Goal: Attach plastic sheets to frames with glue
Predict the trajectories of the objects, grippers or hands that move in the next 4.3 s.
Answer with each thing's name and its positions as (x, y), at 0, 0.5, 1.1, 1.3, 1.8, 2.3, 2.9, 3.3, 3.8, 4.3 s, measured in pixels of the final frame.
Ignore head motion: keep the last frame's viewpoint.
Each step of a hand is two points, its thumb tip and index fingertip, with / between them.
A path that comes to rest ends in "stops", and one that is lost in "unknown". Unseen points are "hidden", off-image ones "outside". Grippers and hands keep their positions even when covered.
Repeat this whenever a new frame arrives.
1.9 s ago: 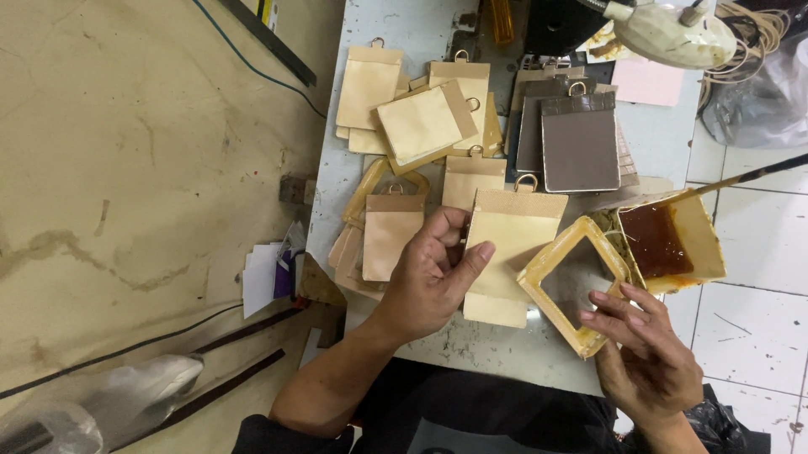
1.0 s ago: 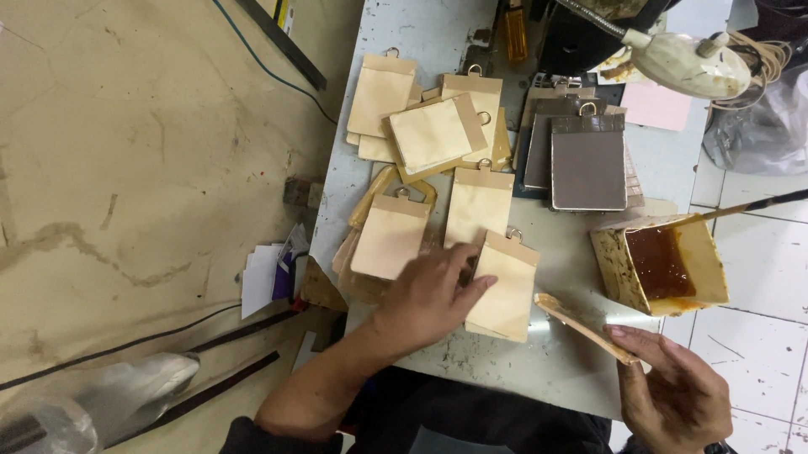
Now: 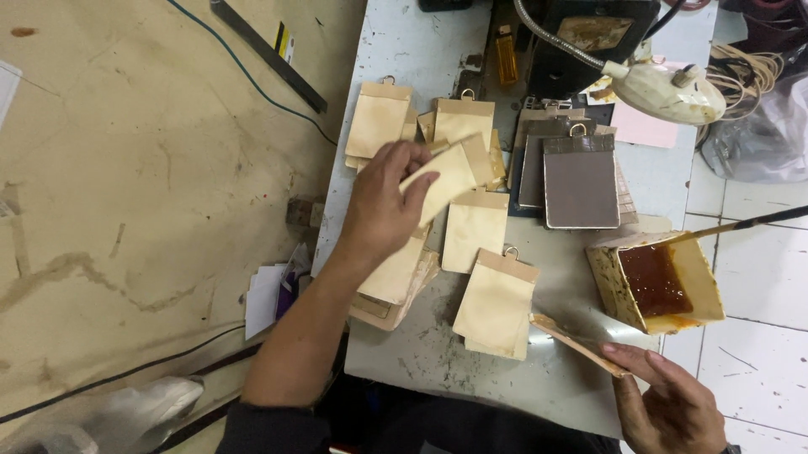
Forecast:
tan frame with clear plastic window: (579, 346) (579, 349) (579, 345) (582, 343) (587, 342) (595, 336) (580, 326) (583, 324) (591, 323) (592, 319)
beige card holder back with ring: (497, 300) (497, 300) (497, 300) (497, 300) (497, 300) (497, 300) (497, 300) (507, 294) (510, 289) (524, 277)
small bunch of beige card holder backs: (448, 178) (499, 239) (482, 230) (473, 217) (475, 219) (464, 219) (450, 208) stops
left hand: (432, 174)/(426, 165) (469, 239)/(462, 225) (463, 219)/(456, 212) (461, 204)/(453, 196) (463, 208)/(453, 197) (453, 216)/(436, 197) (524, 300)/(534, 282) (501, 298)/(481, 278) (512, 313)/(476, 262) (517, 306)/(497, 258)
right hand: (621, 378)/(652, 352) (622, 381)/(652, 355) (622, 380)/(653, 354) (625, 377)/(658, 352) (627, 373)/(661, 350) (634, 378)/(671, 351) (611, 372)/(639, 368) (613, 369)/(641, 364) (622, 361)/(673, 353) (634, 358)/(673, 345)

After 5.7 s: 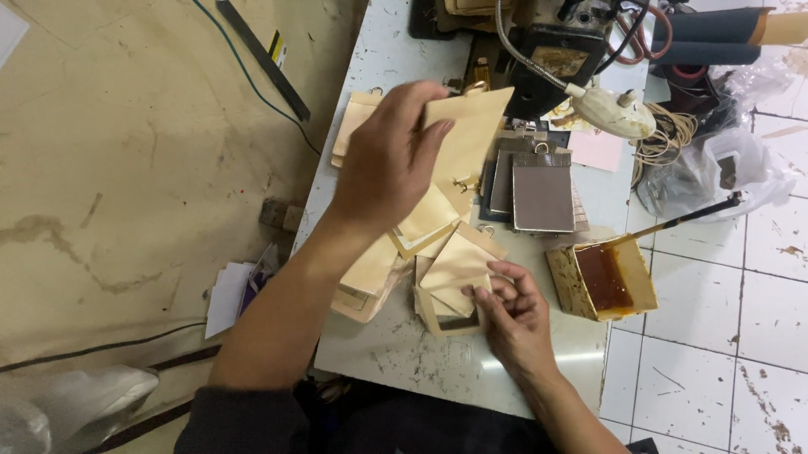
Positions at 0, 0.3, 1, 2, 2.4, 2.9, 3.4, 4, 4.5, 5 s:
tan frame with clear plastic window: (454, 306) (546, 386) (545, 386) (498, 345) (494, 342) stops
beige card holder back with ring: (463, 135) (465, 312) (498, 316) stops
left hand: (445, 124)/(444, 97) (450, 288)/(453, 264) (485, 353)/(492, 340) (470, 314)/(466, 330) (468, 314)/(464, 328) (468, 313)/(463, 324) (465, 311)/(461, 326) (468, 312)/(462, 325) (468, 308)/(460, 324) (470, 312)/(465, 332)
right hand: (480, 296)/(488, 267) (568, 379)/(579, 360) (576, 369)/(592, 355) (536, 341)/(539, 335) (533, 339)/(533, 334) (530, 340)/(533, 333) (530, 340)/(533, 331) (532, 341)/(536, 332) (531, 339)/(535, 331) (528, 341)/(529, 333)

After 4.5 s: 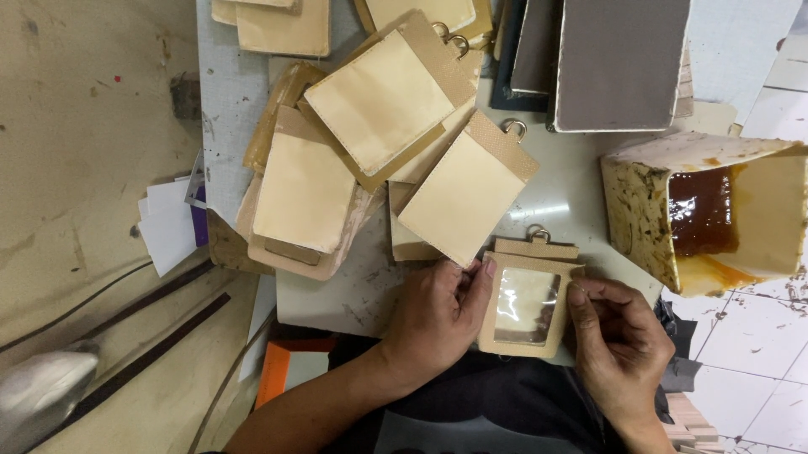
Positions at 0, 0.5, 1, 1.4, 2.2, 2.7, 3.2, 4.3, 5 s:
beige card holder back with ring: (529, 293) (530, 292) (539, 295) (545, 296) (545, 298) (536, 296) (533, 295) (534, 295) (544, 302)
right hand: (576, 297)/(584, 285) (574, 302)/(575, 290) (576, 302)/(579, 286) (580, 298)/(580, 280) (581, 296)/(580, 276) (580, 294)/(574, 277) (577, 292)/(574, 276) (576, 291)/(576, 271) (582, 303)/(604, 287)

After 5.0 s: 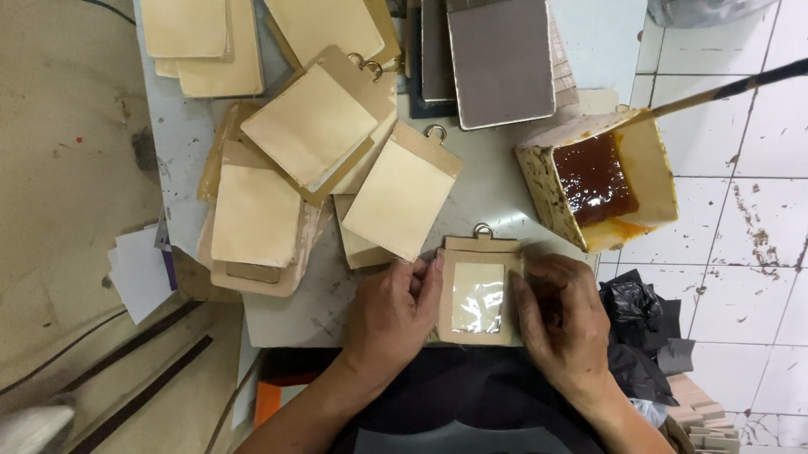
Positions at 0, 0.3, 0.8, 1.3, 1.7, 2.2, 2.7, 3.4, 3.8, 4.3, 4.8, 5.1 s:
tan frame with clear plastic window: (478, 298) (485, 296) (501, 301) (495, 323) (483, 309) (490, 303) (486, 302) (492, 301) (488, 302) (491, 304) (488, 311) (481, 316)
beige card holder back with ring: (403, 190) (403, 190) (426, 163) (435, 165) stops
beige card holder back with ring: (480, 288) (485, 286) (503, 286) (495, 313) (484, 301) (491, 293) (488, 292) (494, 290) (489, 292) (491, 293) (493, 300) (485, 304)
left hand: (442, 268)/(428, 282) (451, 286)/(443, 273) (480, 255)/(493, 224) (489, 275)/(491, 267) (482, 263)/(484, 257) (467, 262)/(453, 213) (432, 286)/(445, 277) (434, 281)/(453, 278) (424, 269)/(441, 260) (427, 273)/(445, 259) (464, 304)/(444, 276) (463, 299)/(436, 286)
right hand: (519, 286)/(535, 268) (511, 298)/(514, 283) (522, 296)/(524, 280) (540, 283)/(554, 269) (535, 286)/(550, 267) (536, 278)/(566, 242) (539, 269)/(583, 235) (543, 264)/(577, 222) (560, 274)/(588, 229) (560, 273)/(590, 223) (553, 281)/(614, 227) (546, 288)/(617, 238)

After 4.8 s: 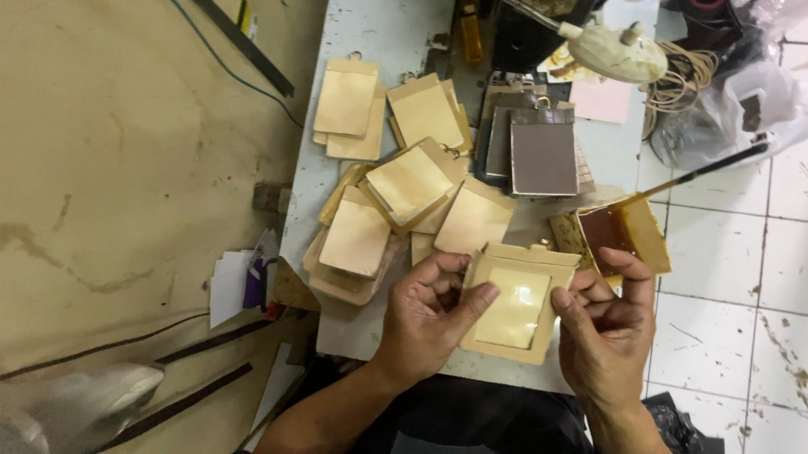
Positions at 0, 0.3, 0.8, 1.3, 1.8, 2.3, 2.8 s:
tan frame with clear plastic window: (511, 309) (506, 308) (519, 308) (516, 308) (538, 313) (531, 313) (526, 309)
beige card holder back with ring: (515, 300) (509, 299) (521, 299) (520, 299) (541, 304) (534, 304) (528, 301)
left hand: (494, 293)/(481, 273) (495, 283)/(476, 274) (497, 275)/(488, 265) (502, 267)/(502, 246) (499, 285)/(503, 274) (491, 293)/(488, 268) (482, 286)/(475, 268)
right hand: (562, 295)/(606, 257) (556, 299)/(607, 261) (568, 288)/(621, 246) (565, 294)/(581, 251) (591, 280)/(586, 264) (584, 274)/(581, 264) (577, 270)/(573, 262)

